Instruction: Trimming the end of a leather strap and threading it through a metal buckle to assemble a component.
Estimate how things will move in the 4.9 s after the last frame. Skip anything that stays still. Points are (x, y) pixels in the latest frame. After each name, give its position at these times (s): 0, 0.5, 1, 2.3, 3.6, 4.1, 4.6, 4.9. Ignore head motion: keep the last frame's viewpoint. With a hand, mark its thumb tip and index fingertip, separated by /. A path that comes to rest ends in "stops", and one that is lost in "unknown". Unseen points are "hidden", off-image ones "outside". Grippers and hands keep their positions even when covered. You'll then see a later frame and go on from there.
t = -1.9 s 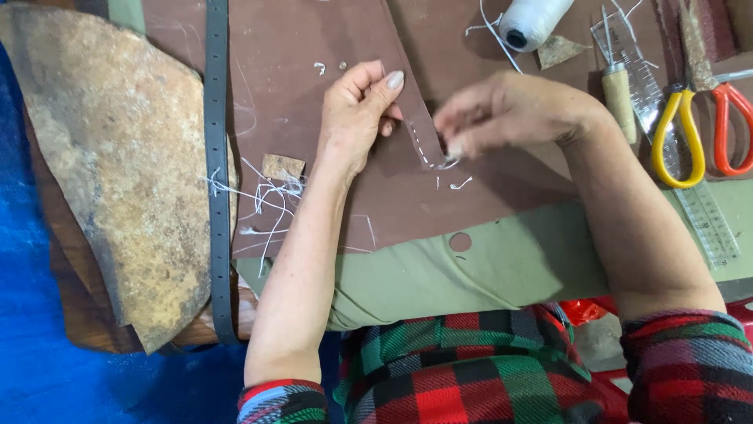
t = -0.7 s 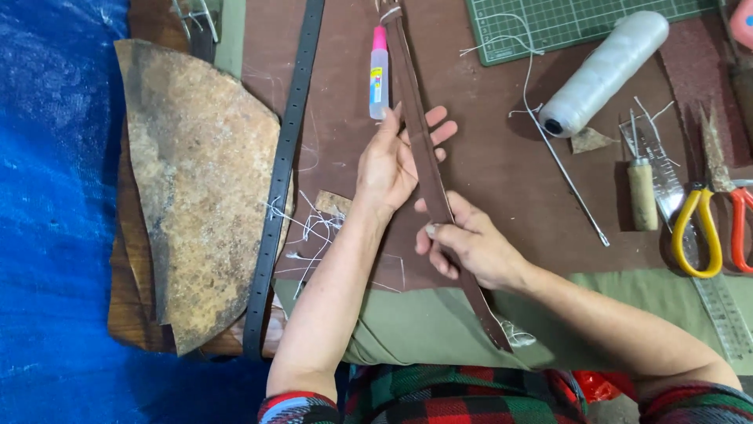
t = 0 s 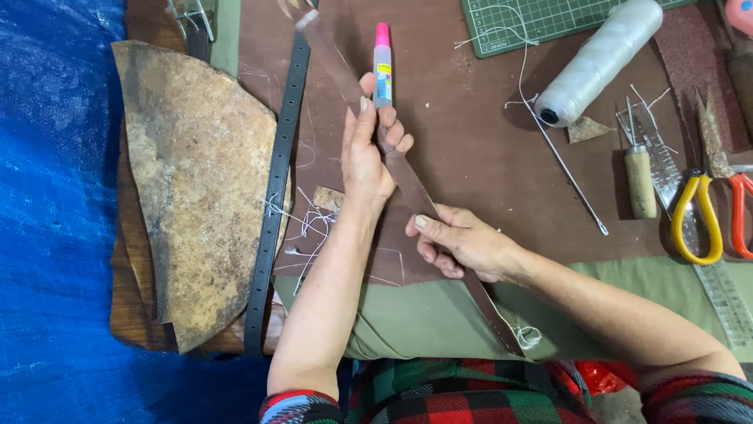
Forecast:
brown leather strap with buckle: (409, 186) (411, 189) (473, 195) (509, 197) (531, 257) (533, 253) (528, 237) (533, 240)
small glue bottle with pink cap: (382, 67) (382, 67) (382, 67) (382, 67) (389, 65) outside outside outside
left hand: (366, 101)/(369, 80) (348, 102)/(363, 76) (443, 122)/(449, 107) (477, 276)/(487, 285) (421, 87)/(380, 84) (387, 2)/outside outside outside
right hand: (418, 217)/(412, 235) (420, 218)/(423, 228) (455, 164)/(453, 171) (478, 159)/(481, 123) (463, 139)/(463, 135) stops

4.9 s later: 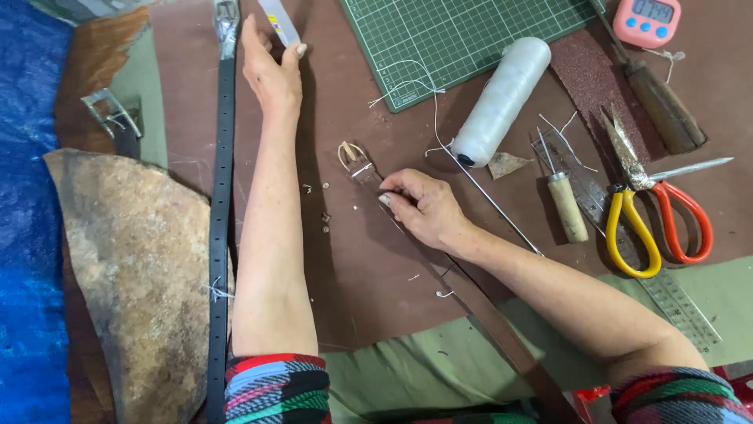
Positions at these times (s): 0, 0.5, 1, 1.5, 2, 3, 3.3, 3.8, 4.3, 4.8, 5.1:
brown leather strap with buckle: (466, 289) (476, 304) (473, 300) (464, 288) (463, 288) (482, 311) (467, 311) (467, 313) (470, 313) stops
small glue bottle with pink cap: (277, 16) (278, 21) (270, 7) (262, 25) (273, 58) (273, 58) hidden hidden hidden hidden hidden
left hand: (298, 47)/(250, 17) (291, 51)/(228, 24) (296, 31)/(279, 34) (293, 48)/(264, 35) (287, 116)/(282, 118) (350, 178)/(350, 176) (353, 187)/(354, 183) (358, 192)/(358, 186) (363, 196)/(361, 187) (391, 209)/(360, 166) (382, 207)/(369, 174)
right hand: (386, 198)/(384, 194) (386, 200)/(388, 200) (385, 199)/(385, 199) (386, 197)/(387, 193) (387, 195)/(387, 194) (403, 188)/(402, 177) (395, 201)/(397, 195) (394, 212)/(399, 211) (392, 207)/(393, 200) (395, 205)/(395, 196) (401, 209)/(399, 196)

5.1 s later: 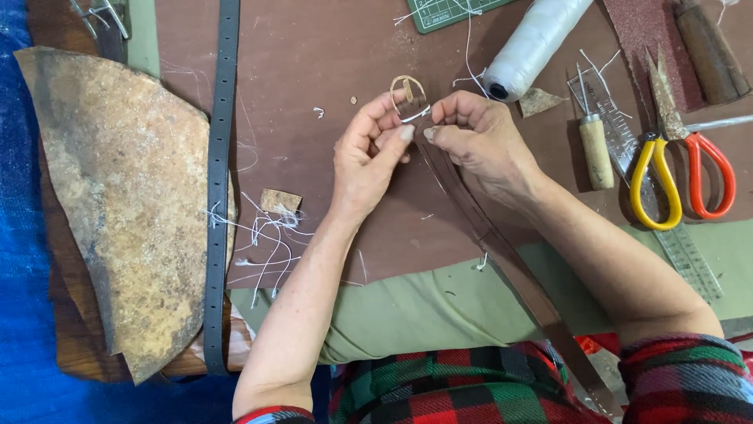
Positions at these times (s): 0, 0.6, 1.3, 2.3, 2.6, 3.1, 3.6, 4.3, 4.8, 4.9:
left hand: (409, 131)/(398, 92) (401, 121)/(398, 102) (399, 119)/(398, 111) (388, 113)/(389, 110) (390, 114)/(392, 113) (390, 115)/(391, 114) (388, 115)/(392, 112) (418, 138)/(405, 98) stops
right hand: (429, 134)/(428, 120) (425, 137)/(427, 129) (418, 129)/(421, 119) (420, 139)/(409, 134) (422, 136)/(412, 131) (419, 138)/(414, 131) (417, 140)/(423, 106) (423, 131)/(428, 107) (421, 125)/(421, 110) (422, 124)/(424, 114)

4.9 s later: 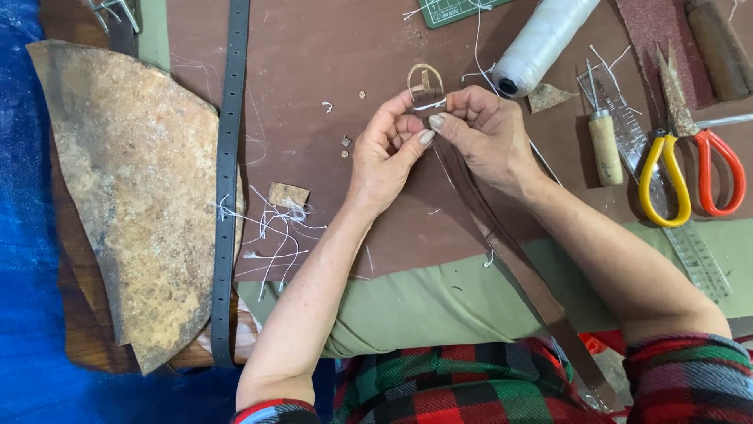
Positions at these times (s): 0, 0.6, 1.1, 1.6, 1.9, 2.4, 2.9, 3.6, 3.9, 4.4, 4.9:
small round metal rivet: (345, 154) (345, 154) (345, 154) (345, 154) (345, 154) (345, 154) (345, 154) (345, 154) (345, 154) (345, 153) (364, 136)
left hand: (427, 133)/(413, 90) (412, 117)/(409, 102) (416, 122)/(414, 112) (418, 119)/(413, 108) (417, 119)/(408, 108) (406, 120)/(411, 106) (418, 124)/(414, 118) (328, 89)/(326, 79) (309, 93)/(309, 99) (346, 152)/(339, 150) (366, 136)/(356, 145)
right hand: (430, 118)/(432, 108) (422, 123)/(420, 110) (425, 126)/(423, 111) (433, 128)/(428, 114) (431, 129)/(424, 115) (436, 115)/(428, 107) (435, 125)/(428, 116) (450, 101)/(451, 97) (447, 102)/(449, 96) (444, 102)/(448, 100) (442, 105)/(443, 102)

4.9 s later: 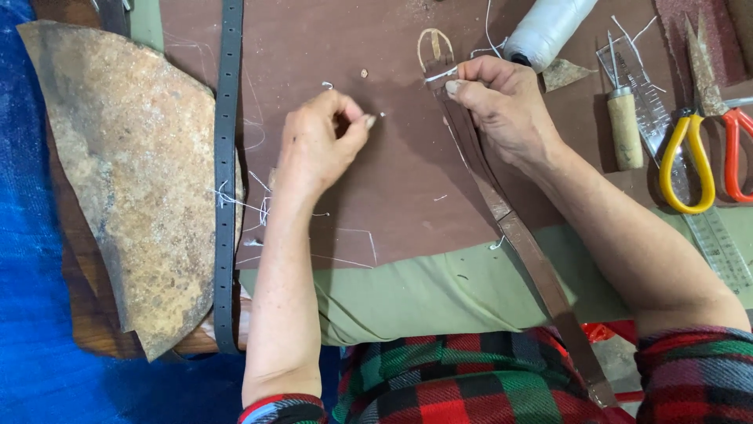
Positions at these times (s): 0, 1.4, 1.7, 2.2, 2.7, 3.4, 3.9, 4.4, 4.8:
left hand: (368, 119)/(358, 129) (427, 105)/(399, 81) (422, 105)/(405, 89) (401, 94)/(410, 78) (421, 110)/(417, 86) (422, 113)/(416, 91) (419, 115)/(417, 95) stops
right hand: (449, 84)/(450, 81) (430, 101)/(425, 95) (430, 107)/(423, 98) (436, 102)/(431, 101) (436, 102)/(430, 102) (435, 106)/(433, 106) (435, 108)/(434, 111) (435, 105)/(434, 82) (435, 107)/(434, 91)

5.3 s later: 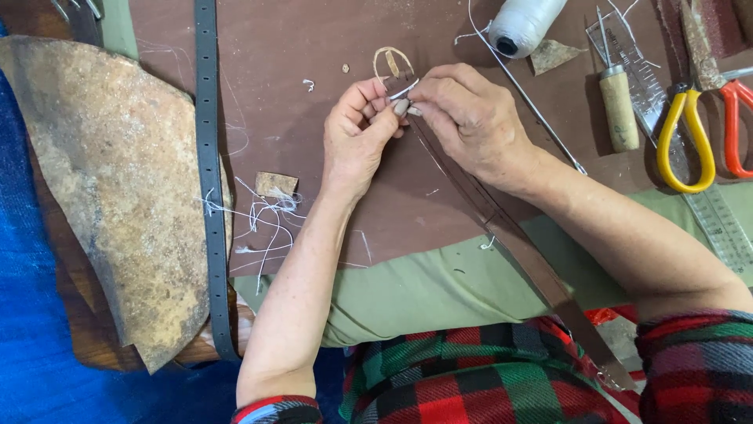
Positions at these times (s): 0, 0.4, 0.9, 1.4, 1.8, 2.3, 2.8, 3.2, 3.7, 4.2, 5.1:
right hand: (419, 101)/(415, 91) (416, 99)/(417, 93) (423, 98)/(419, 96) (436, 92)/(426, 91) (430, 93)/(420, 89) (431, 91)/(425, 90) (437, 94)/(425, 91) (439, 91)/(426, 92) (432, 98)/(421, 96) (426, 99)/(419, 98) (416, 101)/(421, 87)

